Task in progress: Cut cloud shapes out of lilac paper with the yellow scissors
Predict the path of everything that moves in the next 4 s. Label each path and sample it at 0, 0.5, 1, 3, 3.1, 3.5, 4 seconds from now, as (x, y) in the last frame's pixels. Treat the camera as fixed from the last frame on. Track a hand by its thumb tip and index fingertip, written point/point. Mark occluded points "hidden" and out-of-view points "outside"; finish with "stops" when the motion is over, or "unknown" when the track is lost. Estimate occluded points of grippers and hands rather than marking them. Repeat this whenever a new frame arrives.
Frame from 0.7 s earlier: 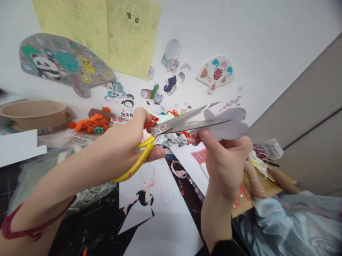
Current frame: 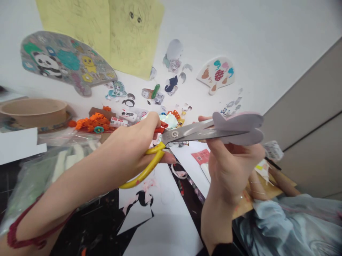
scissors with yellow and red handles: (174, 134) (176, 134) (177, 136) hidden (164, 108) (155, 109) hidden
lilac paper cloud shape: (238, 127) (243, 130) (245, 131) (223, 127) (213, 128) (186, 137) (202, 132)
right hand: (205, 131)/(219, 124) (206, 134)/(219, 132) (206, 135)/(220, 137) (197, 138)/(200, 136) (190, 140)/(194, 138) (173, 147)/(177, 147) (185, 137)/(190, 145)

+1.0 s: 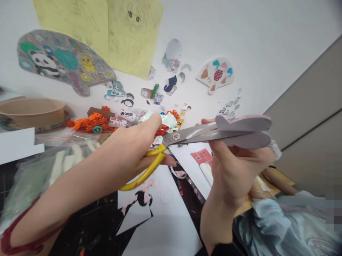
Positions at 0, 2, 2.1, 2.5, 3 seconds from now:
scissors with yellow and red handles: (176, 136) hidden (162, 108) (154, 109) hidden
lilac paper cloud shape: (244, 131) (223, 127) (212, 128) (185, 137) (202, 132)
right hand: (205, 135)/(219, 137) (196, 138)/(200, 136) (189, 140)/(193, 137) (172, 147)/(176, 147) (184, 137)/(190, 145)

